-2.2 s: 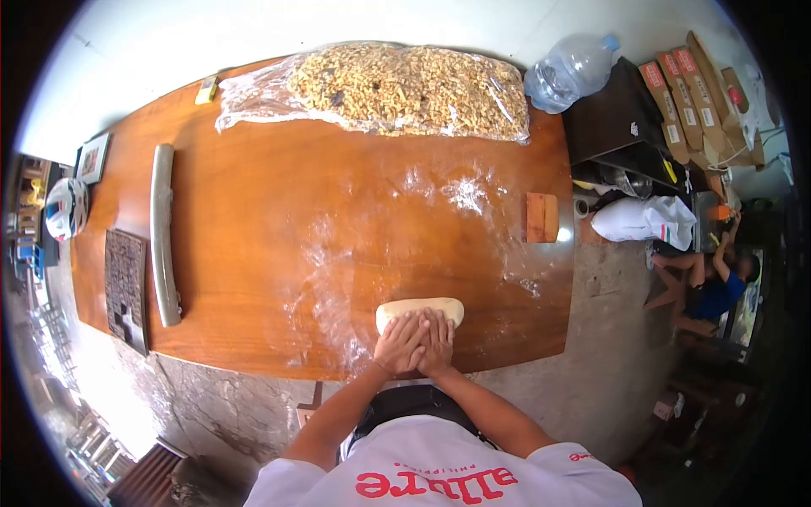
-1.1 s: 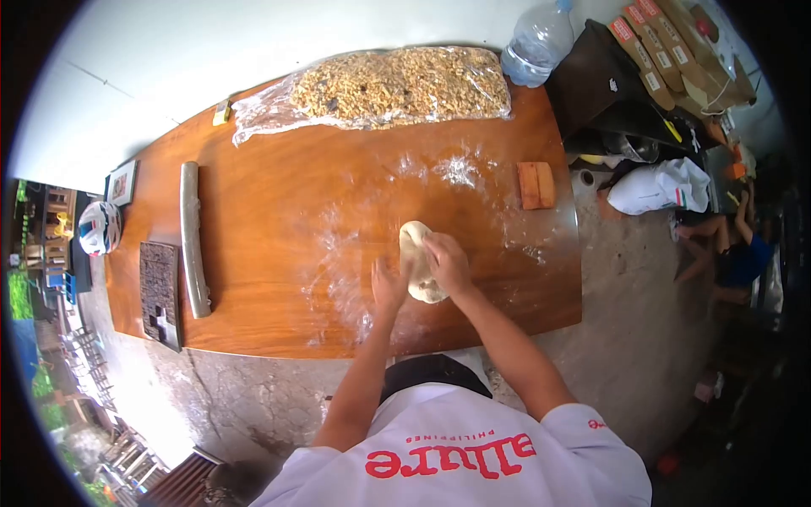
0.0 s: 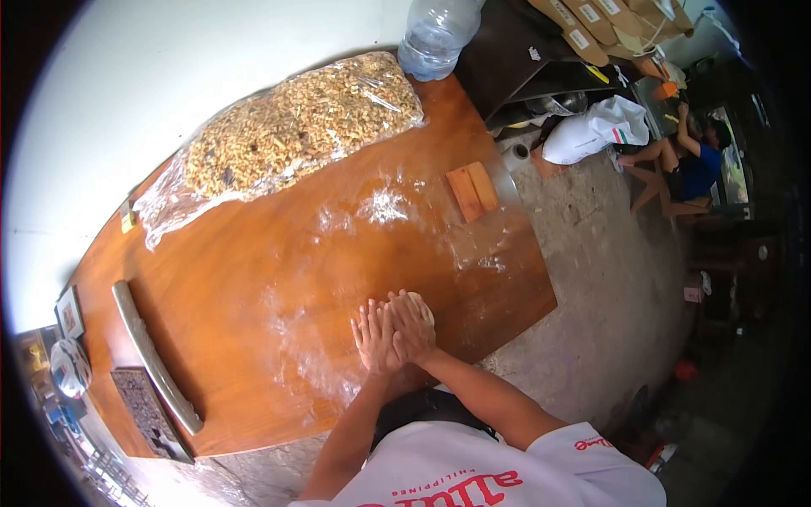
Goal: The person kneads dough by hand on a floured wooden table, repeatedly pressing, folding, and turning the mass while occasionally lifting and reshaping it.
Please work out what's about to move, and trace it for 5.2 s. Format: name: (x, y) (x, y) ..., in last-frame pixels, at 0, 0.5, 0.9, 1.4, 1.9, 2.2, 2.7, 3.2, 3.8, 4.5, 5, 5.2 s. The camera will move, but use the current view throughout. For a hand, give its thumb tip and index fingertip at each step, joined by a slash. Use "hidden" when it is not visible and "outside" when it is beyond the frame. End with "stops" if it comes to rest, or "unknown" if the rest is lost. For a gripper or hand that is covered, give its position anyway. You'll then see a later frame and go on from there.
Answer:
pale dough ball: (403, 317) (377, 278) (374, 317) (369, 330) (376, 344) (377, 341) (359, 313) (368, 315) (371, 354) (358, 298) (370, 301) (371, 316)
left hand: (399, 330)/(385, 303) (332, 248)/(314, 229) (363, 320)/(349, 316) (329, 306)/(322, 296) (367, 354)/(362, 337) (350, 312)/(334, 292) (340, 290)/(322, 269) (356, 336)/(339, 325) (347, 318)/(350, 314) (330, 279)/(315, 259) (355, 316)/(338, 307) (342, 293)/(334, 279)
right hand: (386, 330)/(385, 302) (345, 240)/(344, 221) (371, 293)/(364, 281) (353, 307)/(353, 296) (385, 359)/(380, 348) (352, 312)/(351, 291) (343, 283)/(339, 258) (366, 267)/(361, 251) (344, 308)/(343, 294) (333, 279)/(325, 252) (362, 264)/(358, 251) (366, 333)/(361, 313)

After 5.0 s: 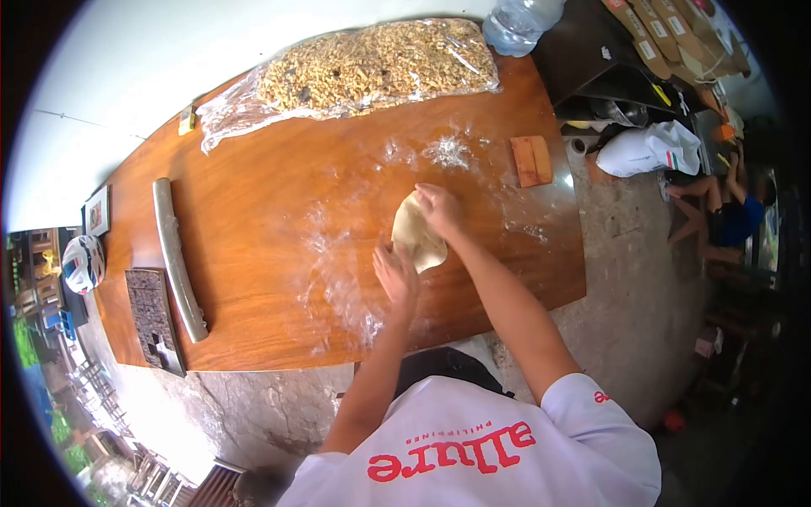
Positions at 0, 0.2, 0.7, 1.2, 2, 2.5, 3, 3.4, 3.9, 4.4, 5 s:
pale dough ball: (418, 233) (418, 244) (402, 267) (400, 225) (420, 250) (497, 113) (462, 146) (472, 148) (457, 248) (446, 246) (438, 261)
left hand: (402, 242)/(386, 231) (397, 214)/(390, 202) (387, 249)/(391, 237) (383, 198)/(373, 177) (415, 253)/(397, 250) (411, 138)/(389, 125) (385, 278)/(384, 276) (370, 290)/(371, 281) (425, 257)/(430, 240) (411, 263)/(411, 248) (437, 231)/(424, 216)
right hand: (419, 196)/(417, 185) (409, 260)/(410, 238) (404, 243)/(406, 230) (396, 208)/(400, 181) (417, 232)/(427, 213) (494, 128)/(512, 103) (460, 174)/(450, 149) (483, 140)/(479, 124) (490, 231)/(478, 223) (421, 268)/(422, 243) (446, 252)/(453, 240)

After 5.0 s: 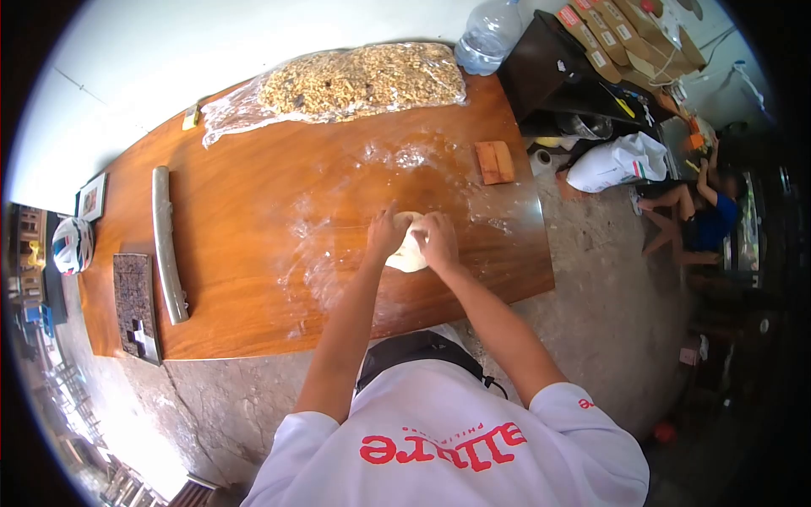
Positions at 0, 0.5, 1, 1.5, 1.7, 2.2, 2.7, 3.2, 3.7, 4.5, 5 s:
pale dough ball: (408, 243) (416, 253) (411, 207) (403, 226) (400, 238) (400, 250) (414, 259) (416, 193) (408, 222) (400, 268) (397, 174)
left hand: (407, 217)/(397, 205) (407, 263)/(399, 243) (398, 198)/(385, 177) (382, 221)/(372, 225) (369, 255)/(364, 257) (383, 197)/(380, 193) (425, 279)/(426, 251) (404, 166)/(392, 155) (378, 214)/(372, 210) (397, 278)/(398, 261) (383, 135)/(375, 123)
right hand: (415, 232)/(421, 222) (406, 299)/(411, 265) (406, 246)/(400, 205) (408, 194)/(409, 182) (387, 252)/(391, 225) (388, 200)/(394, 181) (414, 279)/(420, 255) (411, 149)/(415, 133) (402, 232)/(413, 208) (394, 292)/(395, 272) (404, 151)/(410, 130)

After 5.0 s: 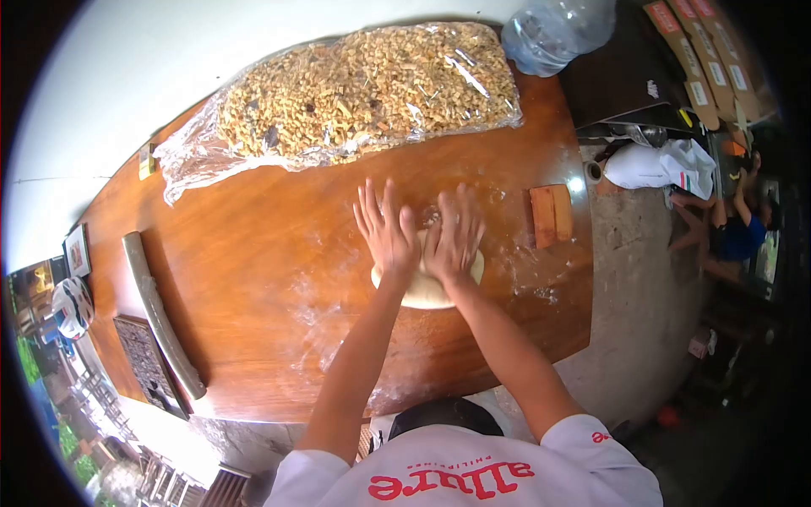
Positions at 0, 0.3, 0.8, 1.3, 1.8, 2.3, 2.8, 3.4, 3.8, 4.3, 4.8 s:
pale dough ball: (427, 270) (429, 227) (440, 334) (443, 373) (438, 310) (445, 257) (433, 341) (429, 355) (391, 310) (390, 315) (393, 320)
left hand: (405, 208)/(391, 182) (409, 137)/(394, 119) (437, 309)/(418, 275) (439, 397)/(434, 372) (459, 277)/(444, 242) (453, 169)/(439, 143) (433, 332)/(419, 301) (427, 360)/(402, 331) (389, 325)/(373, 302) (388, 330)/(374, 310) (392, 337)/(379, 313)
right hand: (436, 223)/(445, 192) (443, 140)/(452, 116) (438, 306)/(448, 275) (453, 386)/(455, 367) (464, 268)/(478, 240) (468, 178)/(477, 159) (425, 330)/(425, 306) (440, 359)/(443, 334) (460, 371)/(457, 366) (419, 328)/(417, 322) (453, 304)/(444, 297)

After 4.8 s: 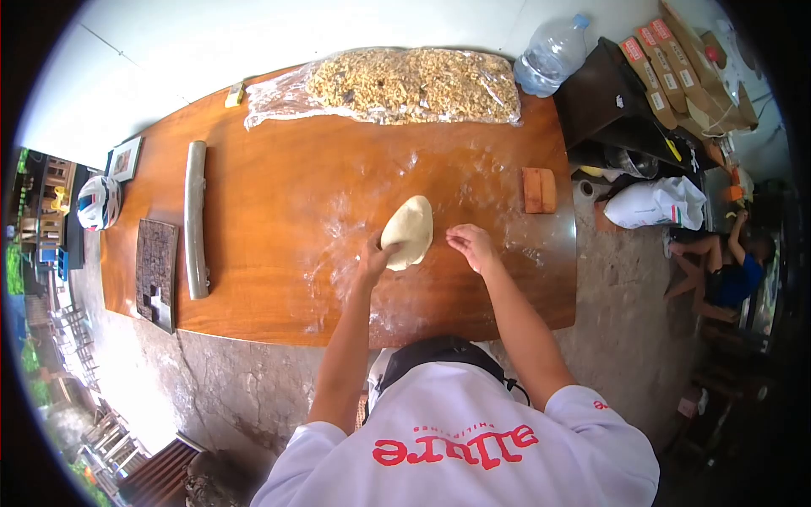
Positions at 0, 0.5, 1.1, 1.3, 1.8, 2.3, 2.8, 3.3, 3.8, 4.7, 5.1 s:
pale dough ball: (407, 233) (525, 204) (437, 247) (424, 245) (433, 290) (496, 298) (620, 179) (460, 189) (450, 248) (463, 205) (462, 210)
left hand: (404, 244)/(396, 229) (430, 236)/(366, 171) (386, 252)/(411, 199) (358, 248)/(399, 214) (385, 261)/(431, 250) (480, 245)/(460, 222) (346, 290)/(347, 286) (376, 311)/(374, 306) (393, 288)/(389, 283) (473, 181)/(469, 162) (449, 204)/(438, 200)
right hand: (456, 222)/(449, 224) (583, 191)/(557, 161) (472, 225)/(512, 201) (538, 289)/(560, 218) (496, 206)/(467, 198) (534, 264)/(487, 251) (674, 173)/(690, 146) (456, 191)/(464, 175) (459, 253)/(460, 241) (460, 179)/(471, 162) (481, 172)/(482, 163)

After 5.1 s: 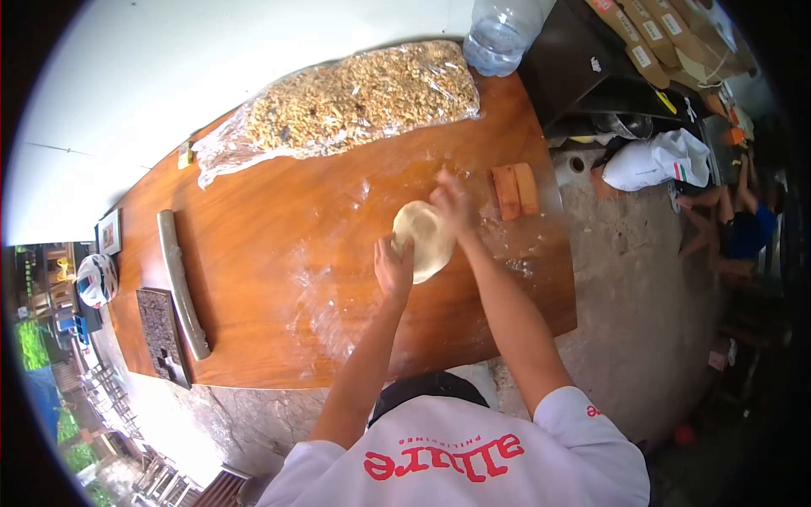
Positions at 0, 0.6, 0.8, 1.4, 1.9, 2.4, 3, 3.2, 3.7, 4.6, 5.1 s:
pale dough ball: (422, 241) (414, 307) (410, 327) (400, 239) (400, 279) (408, 334) (405, 297) (394, 242) (410, 269) (407, 317) (401, 248)
left hand: (406, 238)/(394, 233) (403, 288)/(405, 279) (412, 326)/(411, 306) (368, 193)/(361, 179) (363, 278)/(364, 269) (405, 308)/(403, 293) (402, 268)/(404, 244) (374, 208)/(371, 186) (383, 283)/(379, 267) (409, 332)/(409, 308) (361, 208)/(356, 198)
right hand: (437, 192)/(438, 179) (418, 287)/(420, 269) (411, 326)/(414, 303) (397, 186)/(404, 167) (405, 271)/(411, 249) (422, 295)/(426, 284) (407, 257)/(410, 236) (391, 182)/(395, 167) (422, 241)/(425, 232) (412, 325)/(415, 301) (388, 195)/(388, 175)

